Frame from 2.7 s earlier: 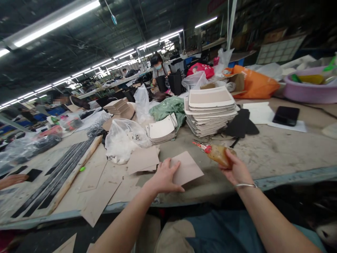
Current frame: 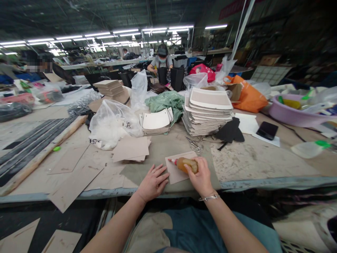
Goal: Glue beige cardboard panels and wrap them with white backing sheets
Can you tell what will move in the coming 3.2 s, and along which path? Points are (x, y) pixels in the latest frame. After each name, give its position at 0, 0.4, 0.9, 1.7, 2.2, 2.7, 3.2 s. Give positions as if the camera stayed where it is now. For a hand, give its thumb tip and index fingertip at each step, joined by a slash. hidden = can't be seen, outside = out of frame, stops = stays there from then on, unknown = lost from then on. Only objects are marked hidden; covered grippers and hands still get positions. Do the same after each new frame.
glue bottle with red nozzle: (185, 165) (205, 163) (197, 172) (194, 170) (197, 174) (223, 163) (233, 173)
right hand: (189, 165)/(192, 160) (207, 160)/(212, 156) (198, 169)/(200, 163) (196, 168)/(198, 161) (198, 171)/(199, 164) (225, 161)/(230, 156) (235, 169)/(238, 163)

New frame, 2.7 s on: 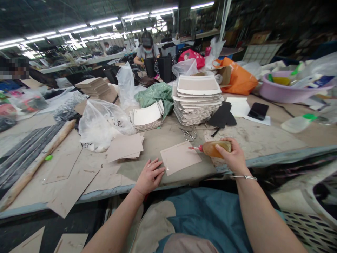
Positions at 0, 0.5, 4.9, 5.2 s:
glue bottle with red nozzle: (215, 148) (225, 157) hidden (207, 139)
left hand: (161, 174)/(166, 170) (161, 174)/(166, 169) (116, 161)/(123, 137) (115, 162)/(123, 137)
right hand: (217, 146)/(221, 141) (227, 152)/(230, 147) unknown

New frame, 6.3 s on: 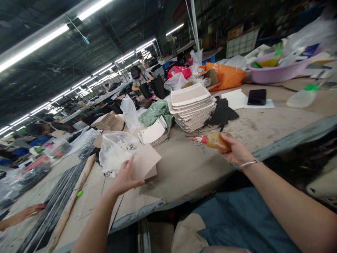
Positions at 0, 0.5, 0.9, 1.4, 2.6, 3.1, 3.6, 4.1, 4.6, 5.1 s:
glue bottle with red nozzle: (216, 141) (214, 148) (193, 164) (190, 164) (191, 162) (204, 156) (206, 161) (204, 168) (204, 169) (205, 164)
beige cardboard panel: (144, 162) (193, 167) (189, 168) stops
left hand: (144, 180)/(134, 157) (190, 186)/(181, 165) (180, 188)/(179, 178) stops
right hand: (220, 136)/(220, 136) (214, 145)/(219, 139) (195, 163)/(195, 158) (193, 164)/(193, 158) (193, 160)/(195, 156) (204, 154)/(207, 149) (206, 157)/(209, 151) (203, 164)/(203, 158) (202, 165)/(202, 159) (206, 160)/(206, 155)

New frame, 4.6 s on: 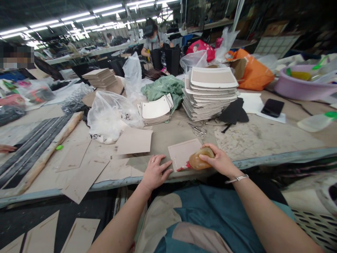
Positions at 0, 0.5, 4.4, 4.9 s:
glue bottle with red nozzle: (200, 159) (204, 155) hidden (220, 138)

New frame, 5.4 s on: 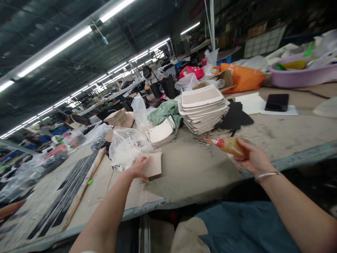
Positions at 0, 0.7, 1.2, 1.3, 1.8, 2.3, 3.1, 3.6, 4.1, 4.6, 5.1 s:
glue bottle with red nozzle: (232, 147) (232, 147) (237, 145) (241, 146) (226, 154) (205, 166) (214, 160) (228, 156) (199, 164) (220, 157) (208, 167)
beige cardboard panel: (152, 165) (202, 177) (212, 181) (212, 182) (200, 173) (200, 170) stops
left hand: (148, 181)/(150, 156) (189, 179)/(177, 162) (207, 177)/(201, 158) (202, 171)/(196, 162) (186, 178)/(182, 180) (192, 193)/(190, 182) (190, 192)/(189, 183) (190, 192)/(190, 186) (189, 192)/(191, 186) (189, 192)/(191, 188) (190, 192)/(191, 190)
right hand: (236, 143)/(236, 142) (237, 141)/(238, 142) (244, 140)/(243, 141) (246, 140)/(244, 140) (228, 152)/(231, 146) (206, 166)/(208, 160) (214, 160)/(217, 155) (228, 154)/(233, 149) (200, 163)/(202, 157) (219, 154)/(225, 149) (207, 164)/(209, 157)

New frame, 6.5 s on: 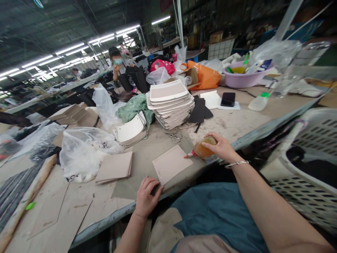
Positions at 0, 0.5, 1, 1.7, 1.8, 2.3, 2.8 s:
glue bottle with red nozzle: (204, 148) (199, 144) (200, 143) (208, 141) (211, 141) (237, 135) (237, 136)
beige cardboard panel: (172, 164) (172, 164) (172, 164) (176, 164) (180, 160) (234, 122) (232, 118)
left hand: (160, 187)/(160, 184) (160, 187)/(160, 182) (161, 187)/(159, 180) (170, 179)/(167, 152) (172, 173)/(169, 148) (222, 128)/(218, 116) (209, 140)/(205, 125)
right hand: (204, 143)/(206, 138) (200, 141)/(201, 135) (201, 141)/(203, 136) (214, 134)/(210, 132) (218, 133)/(212, 132) (250, 128)/(239, 125) (243, 128)/(231, 127)

